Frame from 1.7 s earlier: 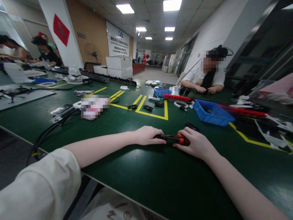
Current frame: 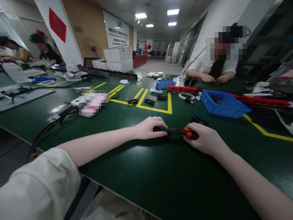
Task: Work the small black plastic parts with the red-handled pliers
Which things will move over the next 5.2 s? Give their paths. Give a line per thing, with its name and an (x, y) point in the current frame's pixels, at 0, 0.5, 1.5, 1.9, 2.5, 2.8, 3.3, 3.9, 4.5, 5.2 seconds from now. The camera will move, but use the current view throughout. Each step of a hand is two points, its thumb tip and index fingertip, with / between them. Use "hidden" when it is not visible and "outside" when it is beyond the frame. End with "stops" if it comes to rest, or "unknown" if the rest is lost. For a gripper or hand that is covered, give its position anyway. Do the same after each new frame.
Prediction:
left hand: (167, 135)/(169, 130) (165, 141)/(168, 132) (165, 137)/(170, 132) (165, 137)/(170, 132) (165, 135)/(169, 132) (165, 135)/(169, 132) (165, 134)/(169, 131) (165, 134)/(167, 132) (165, 134)/(164, 134) (168, 131)/(167, 133)

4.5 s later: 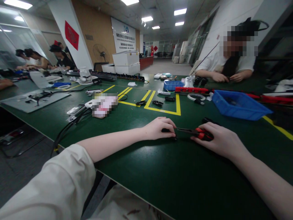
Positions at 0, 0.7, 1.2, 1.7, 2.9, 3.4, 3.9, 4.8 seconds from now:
left hand: (174, 136)/(173, 136) (177, 133)/(176, 136) (175, 139)/(177, 135) (176, 142)/(180, 136) (177, 140)/(178, 127) (175, 139)/(181, 124) (178, 145)/(183, 134) (178, 143)/(182, 132)
right hand: (194, 137)/(197, 132) (194, 137)/(196, 131) (197, 133)/(196, 131) (201, 129)/(198, 131) (200, 130)/(197, 131) (199, 131)/(196, 132) (196, 132)/(195, 132) (200, 129)/(198, 130)

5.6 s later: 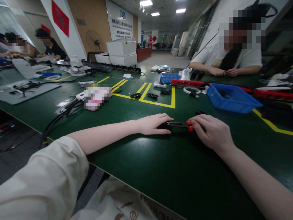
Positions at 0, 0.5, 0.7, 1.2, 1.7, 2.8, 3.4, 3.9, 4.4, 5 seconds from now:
left hand: (170, 133)/(176, 121) (170, 133)/(174, 125) (171, 132)/(175, 123) (170, 134)/(172, 128) (170, 134)/(172, 128) (170, 131)/(177, 124) (169, 135)/(176, 123) (170, 133)/(175, 124) (170, 133)/(175, 124) (169, 134)/(175, 127)
right hand: (192, 122)/(190, 122) (189, 124)/(189, 125) (190, 123)/(189, 123) (191, 122)/(189, 124) (188, 124)/(188, 125) (184, 131)/(187, 125) (183, 132)/(187, 128) stops

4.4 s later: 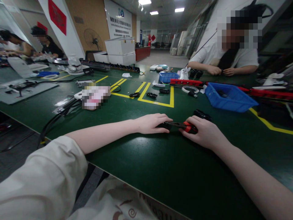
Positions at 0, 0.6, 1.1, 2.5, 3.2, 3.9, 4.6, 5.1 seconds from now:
left hand: (168, 132)/(174, 122) (167, 133)/(173, 126) (167, 135)/(170, 128) (166, 134)/(170, 131) (168, 135)/(163, 126) (167, 127)/(173, 119) stops

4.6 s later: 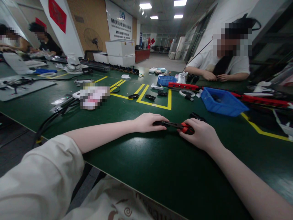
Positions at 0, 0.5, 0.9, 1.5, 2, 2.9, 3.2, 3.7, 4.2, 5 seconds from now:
left hand: (165, 129)/(169, 122) (164, 131)/(170, 121) (165, 129)/(170, 121) (165, 127)/(168, 119) (164, 128)/(162, 122) (164, 129)/(161, 125) (165, 130)/(160, 126) (165, 129)/(161, 126) (164, 129)/(161, 125) (164, 130)/(169, 117)
right hand: (179, 130)/(183, 127) (180, 130)/(183, 127) (179, 130)/(184, 127) (179, 129)/(184, 127) (178, 130)/(184, 127) (179, 129)/(184, 127) (179, 130)/(183, 126) (179, 131)/(183, 128) (179, 131)/(183, 129) (180, 130)/(180, 119)

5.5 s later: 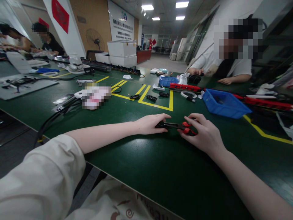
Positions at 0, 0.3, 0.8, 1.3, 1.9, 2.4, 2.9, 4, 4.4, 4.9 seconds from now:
small black plastic part: (162, 125) (162, 125) (162, 125) (162, 126) (162, 125) (162, 126) (162, 125) (164, 129) (165, 130) (168, 130)
left hand: (166, 131)/(171, 118) (166, 131)/(171, 118) (166, 131)/(171, 119) (167, 131)/(171, 124) (167, 129)/(171, 123) (166, 131)/(171, 124) (167, 130)/(171, 124) (167, 133)/(171, 128) (168, 133)/(172, 128) (168, 134)/(173, 128)
right hand: (181, 130)/(182, 118) (184, 128)/(186, 116) (183, 131)/(184, 123) (181, 131)/(185, 125) (189, 125)/(184, 122) (192, 125)/(184, 125) (179, 132)/(182, 127) (193, 126)/(193, 127) (193, 127)/(194, 128) (195, 128)/(195, 130)

